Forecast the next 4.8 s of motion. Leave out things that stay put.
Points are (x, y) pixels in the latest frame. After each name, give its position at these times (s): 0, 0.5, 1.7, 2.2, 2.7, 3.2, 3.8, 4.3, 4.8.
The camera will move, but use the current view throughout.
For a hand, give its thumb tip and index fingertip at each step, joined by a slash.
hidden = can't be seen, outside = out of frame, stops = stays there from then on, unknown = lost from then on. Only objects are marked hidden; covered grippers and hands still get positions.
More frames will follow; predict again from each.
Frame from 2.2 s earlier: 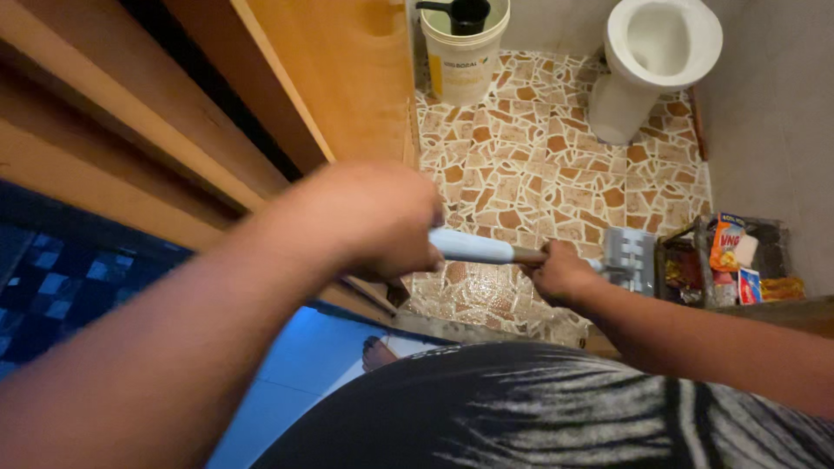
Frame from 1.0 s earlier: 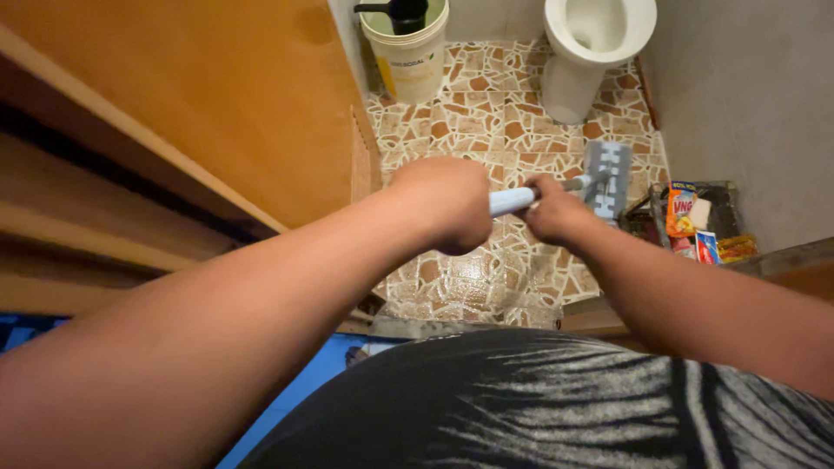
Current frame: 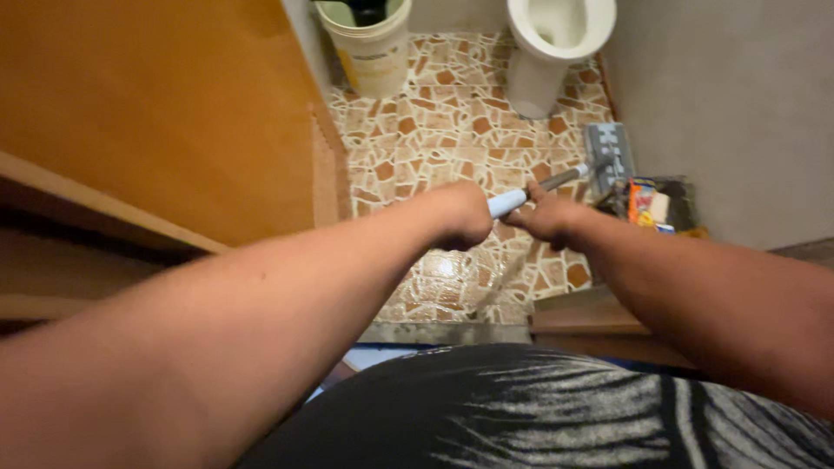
flat mop with pale blue grip: (554, 181) (546, 186) (534, 243) (366, 348) (317, 449) outside outside outside outside
left hand: (474, 229)/(469, 228) (462, 241)/(469, 223) (448, 309)/(449, 286) outside/(195, 458) outside outside outside outside outside
right hand: (493, 215)/(537, 178) (488, 218)/(530, 181) (487, 274)/(516, 221) (390, 326)/(395, 302) (372, 382)/(374, 359) (330, 436)/(334, 409) outside outside outside

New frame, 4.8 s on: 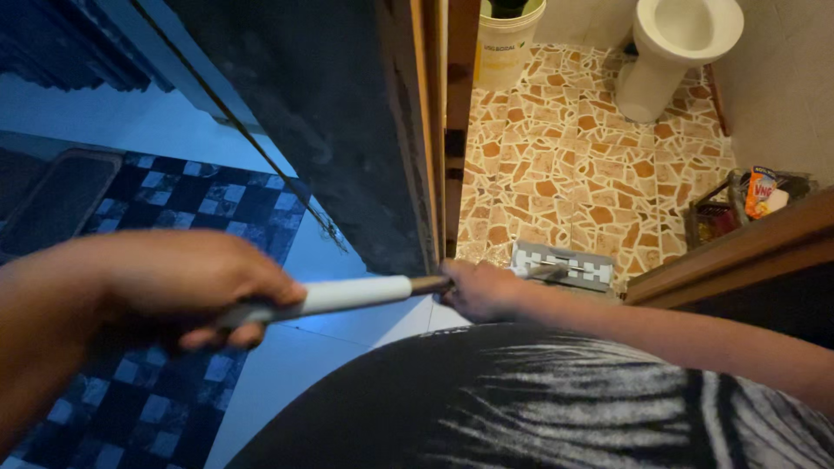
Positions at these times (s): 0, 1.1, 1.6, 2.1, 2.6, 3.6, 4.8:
flat mop with pale blue grip: (430, 284) (627, 203) (538, 214) (509, 230) (517, 211) (640, 169) (683, 103)
left hand: (288, 286)/(279, 315) (569, 214)/(570, 209) (489, 245)/(472, 262) (449, 233)/(450, 257) (501, 281)/(492, 286) (596, 208)/(589, 205) (628, 154)/(602, 179)
right hand: (440, 297)/(445, 283) (604, 214)/(614, 207) (525, 232)/(523, 205) (498, 251)/(508, 228) (498, 236)/(504, 202) (602, 194)/(629, 170) (623, 128)/(612, 151)

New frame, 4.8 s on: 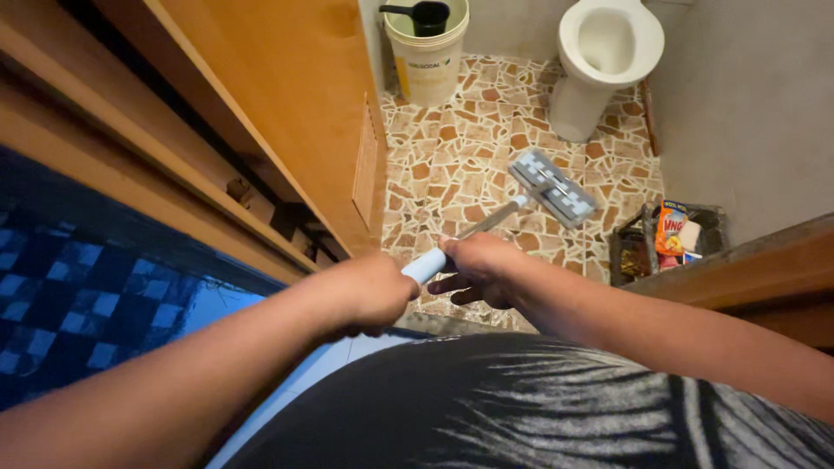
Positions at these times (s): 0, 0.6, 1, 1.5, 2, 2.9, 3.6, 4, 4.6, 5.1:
flat mop with pale blue grip: (487, 223) (465, 204) (462, 265) (457, 266) (488, 136) (532, 73) (495, 187) (431, 211) (430, 145) (433, 238)
left hand: (414, 290)/(392, 313) (450, 248)/(444, 297) (363, 322)/(341, 356) (360, 331)/(365, 333) (398, 217)/(391, 241) (396, 214)/(394, 227) (386, 277)/(384, 288) (365, 298)/(362, 308) (341, 277)/(331, 307) (344, 324)/(349, 323)
right hand: (443, 238)/(436, 260) (466, 225)/(446, 242) (468, 303)/(458, 322) (465, 307)/(459, 320) (505, 182)/(508, 190) (555, 92)/(550, 100) (521, 220)/(508, 230) (454, 249)/(443, 263) (460, 166)/(453, 171) (477, 295)/(477, 299)

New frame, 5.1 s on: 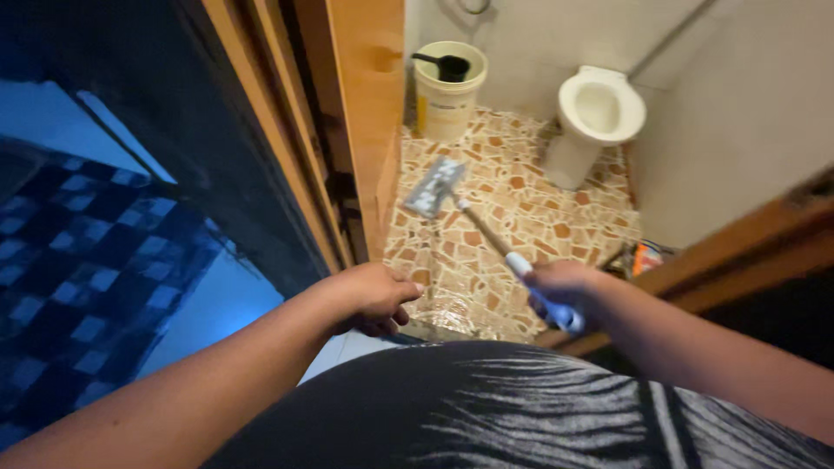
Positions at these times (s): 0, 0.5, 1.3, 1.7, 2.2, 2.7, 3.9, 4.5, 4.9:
flat mop with pale blue grip: (485, 232) (452, 253) (295, 383) (331, 389) outside (333, 401) (299, 415) (432, 328) (473, 302)
left hand: (420, 289)/(416, 295) (427, 317)/(420, 325) outside outside outside outside outside (354, 383)/(316, 404) (383, 356)/(388, 341)
right hand: (524, 282)/(522, 288) (479, 291)/(481, 300) (326, 403)/(308, 342) (337, 389)/(347, 342) outside/(270, 461) (347, 403)/(348, 373) (316, 421)/(333, 394) (444, 335)/(447, 317) (478, 310)/(485, 289)

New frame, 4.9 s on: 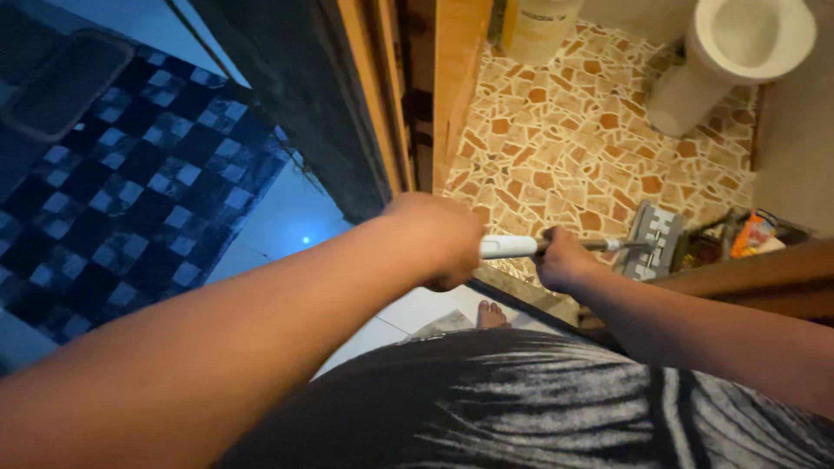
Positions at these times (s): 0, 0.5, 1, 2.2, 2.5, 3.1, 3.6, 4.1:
flat mop with pale blue grip: (541, 245) (480, 178) (568, 155) (689, 140) (608, 160) (598, 140) (643, 75) (653, 32)
left hand: (449, 269)/(454, 258) (420, 209)/(418, 203) (519, 161)/(524, 160) (626, 174)/(627, 160) (526, 185)/(508, 188) (589, 161)/(568, 176) (565, 112)/(540, 123) (562, 99)/(542, 115)
right hand: (534, 257)/(546, 239) (470, 200)/(476, 180) (548, 181)/(553, 165) (633, 184)/(656, 154) (543, 190)/(569, 154) (567, 188)/(554, 186) (636, 87)/(629, 90) (657, 60)/(650, 62)

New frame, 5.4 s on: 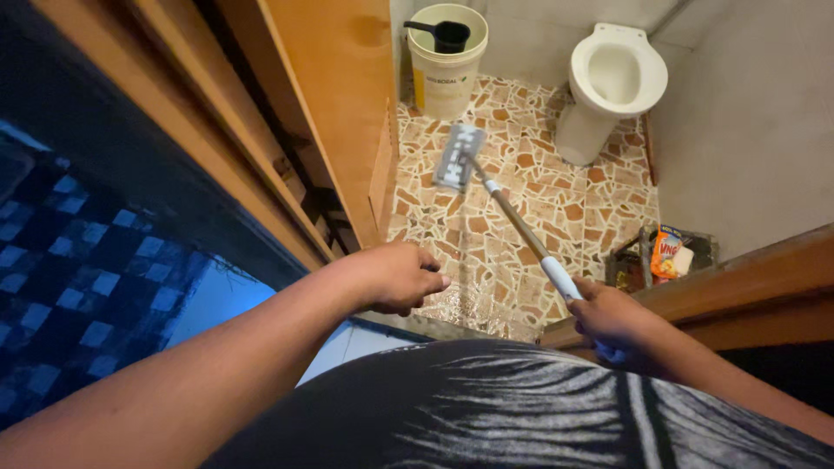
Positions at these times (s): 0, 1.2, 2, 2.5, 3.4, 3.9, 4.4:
flat mop with pale blue grip: (519, 224) (481, 277) (324, 310) (390, 296) (591, 228) (483, 269) (475, 303)
left hand: (446, 282)/(435, 280) (420, 345)/(416, 339) (286, 395)/(271, 384) (299, 402)/(280, 391) (519, 262)/(501, 258) (405, 328)/(375, 319) (388, 376)/(356, 368)
right hand: (568, 303)/(563, 287) (546, 366)/(542, 329) (314, 361)/(315, 324) (364, 324)/(366, 297) (530, 252)/(553, 219) (479, 275)/(490, 256) (472, 293)/(475, 286)

